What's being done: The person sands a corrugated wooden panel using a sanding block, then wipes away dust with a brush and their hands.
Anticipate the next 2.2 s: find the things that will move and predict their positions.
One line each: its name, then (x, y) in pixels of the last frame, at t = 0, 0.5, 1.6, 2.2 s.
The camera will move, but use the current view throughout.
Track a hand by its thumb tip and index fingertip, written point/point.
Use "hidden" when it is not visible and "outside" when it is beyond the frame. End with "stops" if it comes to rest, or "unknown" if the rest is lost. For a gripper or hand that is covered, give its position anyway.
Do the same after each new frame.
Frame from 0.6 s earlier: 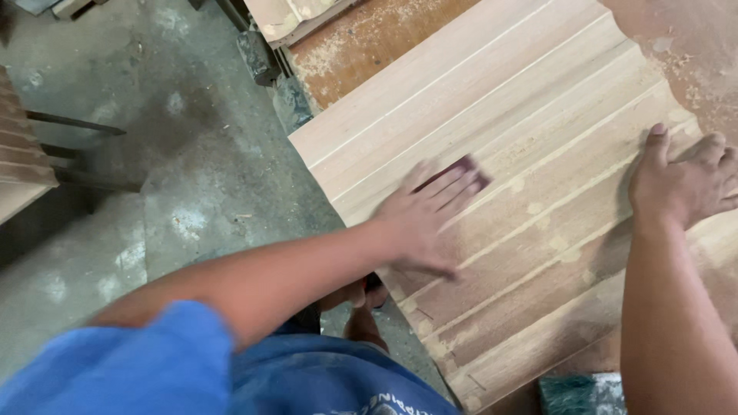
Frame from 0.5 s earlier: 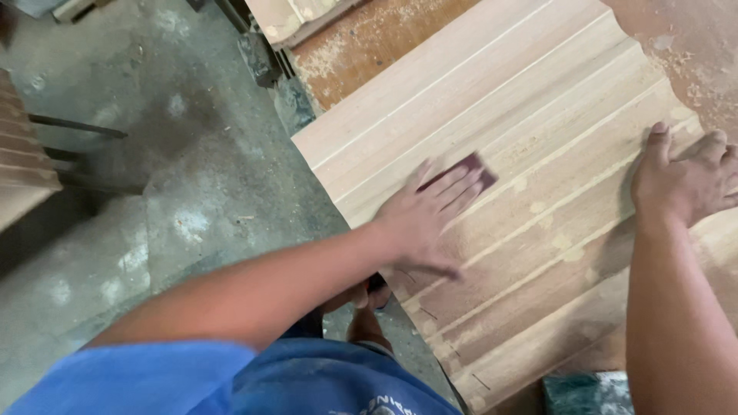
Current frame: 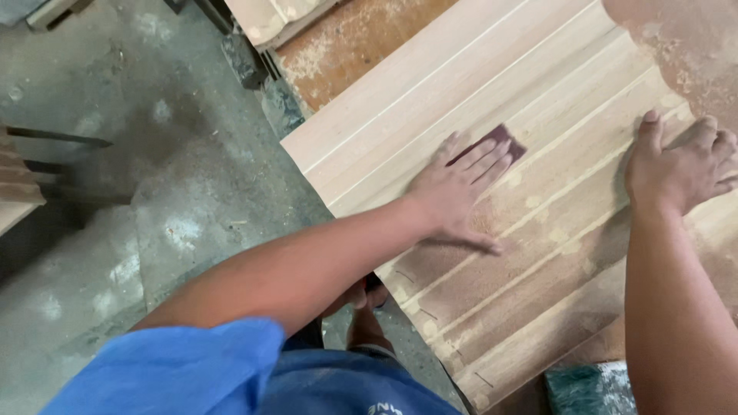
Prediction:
dark maroon sanding block: (490, 151) (521, 134) (408, 221) hidden
left hand: (506, 255)/(510, 154) (542, 236)/(541, 136) (442, 303)/(440, 224) (311, 336)/(330, 336)
right hand: (656, 112)/(705, 120) (659, 114)/(706, 121) (663, 108)/(689, 148) (319, 333)/(347, 331)

